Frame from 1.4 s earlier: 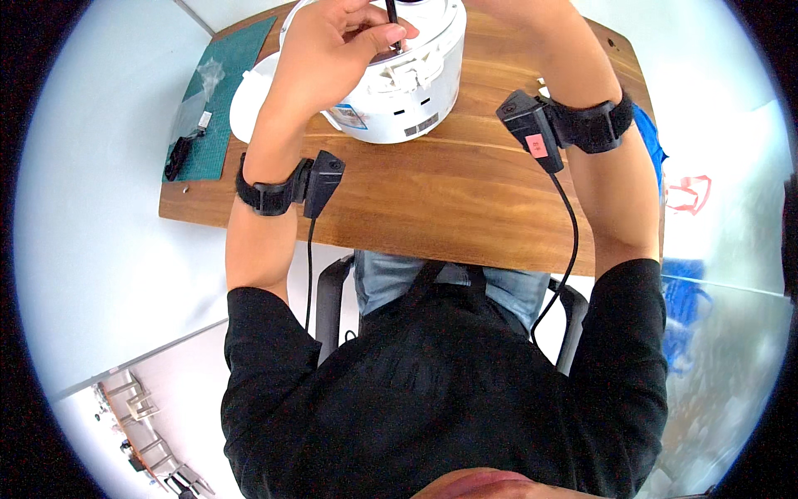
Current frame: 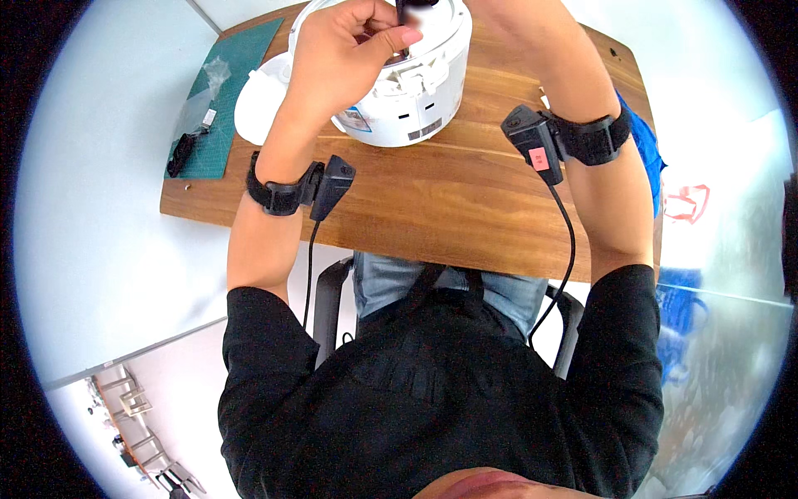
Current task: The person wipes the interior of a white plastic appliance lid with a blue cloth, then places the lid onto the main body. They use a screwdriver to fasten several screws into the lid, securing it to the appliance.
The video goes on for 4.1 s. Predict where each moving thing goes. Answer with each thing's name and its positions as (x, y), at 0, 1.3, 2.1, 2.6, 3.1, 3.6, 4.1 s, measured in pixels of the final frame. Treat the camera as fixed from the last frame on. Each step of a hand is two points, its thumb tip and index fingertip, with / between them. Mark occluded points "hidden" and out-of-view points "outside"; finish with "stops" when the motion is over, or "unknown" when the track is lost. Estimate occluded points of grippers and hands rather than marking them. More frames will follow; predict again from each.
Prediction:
white rice cooker body: (401, 72) (395, 62) (401, 66) (399, 54) stops
screwdriver with black shaft: (401, 15) (494, 39) (496, 66) (604, 107) (602, 93) (598, 95) (587, 95)
small metal screw: hidden hidden hidden (566, 125) (547, 118) (548, 122) (549, 127)
left hand: (397, 31)/(392, 33) (385, 89)/(401, 54) (353, 83)/(361, 56) (528, 134)/(534, 120) (540, 124)/(535, 114) (537, 113)/(530, 108) (539, 126)/(535, 116)
right hand: outside outside (471, 11)/(475, 20) (619, 62)/(619, 62) (609, 63)/(609, 64) (602, 62)/(603, 65) (599, 57)/(596, 59)

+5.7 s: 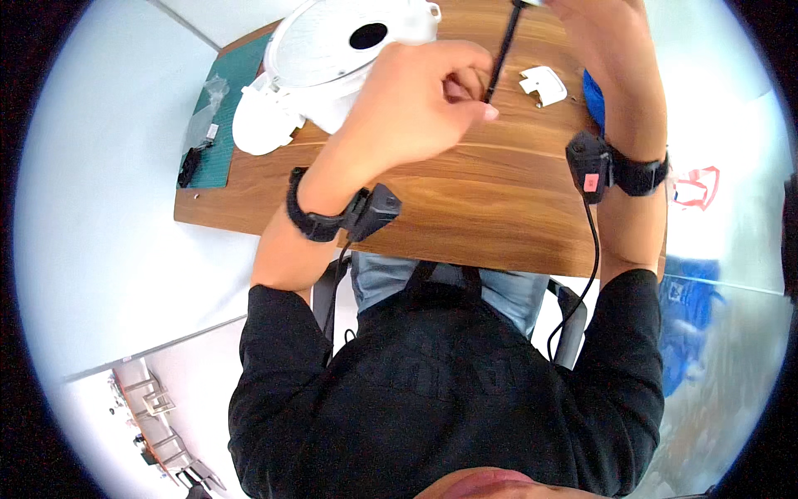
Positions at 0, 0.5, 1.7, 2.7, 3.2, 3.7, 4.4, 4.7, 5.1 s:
white rice cooker body: (349, 50) (349, 50) (349, 50) (349, 50) (349, 50) (349, 50) (349, 50) (349, 50) (362, 67)
screwdriver with black shaft: (509, 35) (327, 20) (329, 10) (338, 14) (335, 23) (341, 26) (335, 25) (318, 35) (432, 11)
small metal screw: (485, 105) (345, 62) (329, 74) (330, 75) (330, 73) (337, 74) (330, 76) hidden hidden
left hand: (484, 106)/(489, 79) (349, 65)/(349, 40) (359, 48)/(363, 40) (363, 46)/(368, 29) (356, 45)/(350, 19) (359, 46)/(354, 43) (362, 50)/(356, 46) (384, 64)/(371, 36) (371, 74)/(375, 50)
right hand: outside outside outside outside outside (293, 0)/outside outside outside outside

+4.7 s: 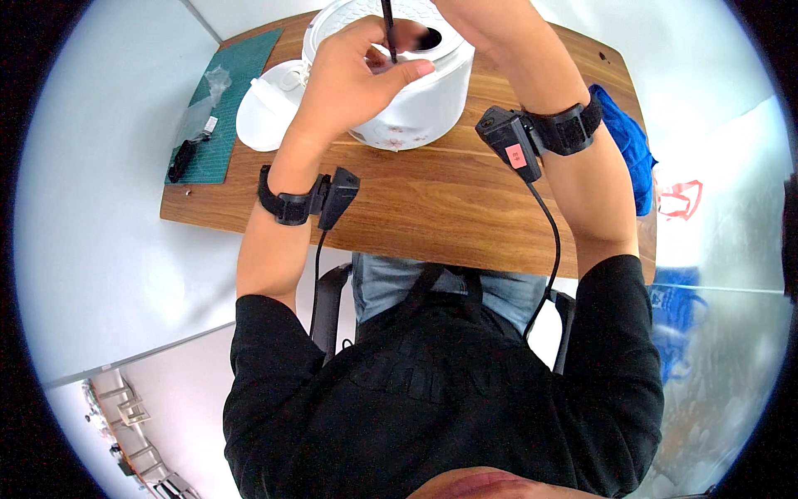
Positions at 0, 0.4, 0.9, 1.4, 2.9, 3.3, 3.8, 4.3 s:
screwdriver with black shaft: (389, 25) (482, 25) (475, 51) (566, 64) (578, 82) (573, 81) (565, 81) (563, 85)
small metal screw: hidden hidden hidden (566, 125) (555, 112) (549, 112) (542, 115) (541, 124)
left hand: (433, 67)/(419, 39) (408, 76)/(416, 53) (365, 93)/(367, 73) (464, 114)/(461, 108) (541, 117)/(542, 109) (537, 117)/(536, 101) (530, 119)/(530, 110) (530, 127)/(532, 117)
right hand: outside outside (460, 3)/(449, 13) (581, 22)/(573, 27) (597, 46)/(596, 49) (588, 47)/(585, 48) (578, 45)/(573, 47) (572, 56)/(565, 52)

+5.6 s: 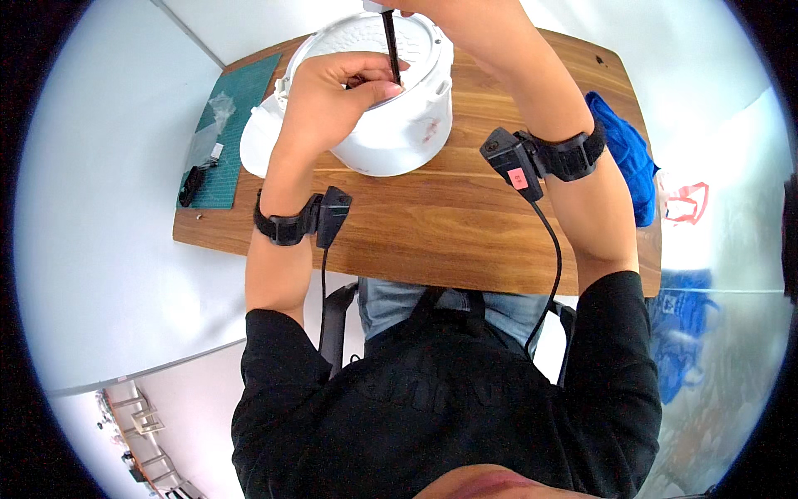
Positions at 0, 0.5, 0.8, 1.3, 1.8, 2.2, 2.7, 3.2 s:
screwdriver with black shaft: (389, 31) (388, 39) (390, 37) (383, 34) (391, 39) (399, 47) (390, 45) (399, 41)
left hand: (395, 89)/(395, 82) (400, 74)/(397, 64) (404, 75)/(406, 67) (402, 76)/(400, 72) (407, 69)/(409, 58) (407, 68)/(401, 65) (412, 72)/(400, 69) (406, 70)/(412, 70)
right hand: outside outside outside outside outside (344, 4)/outside (352, 11)/outside (355, 4)/outside

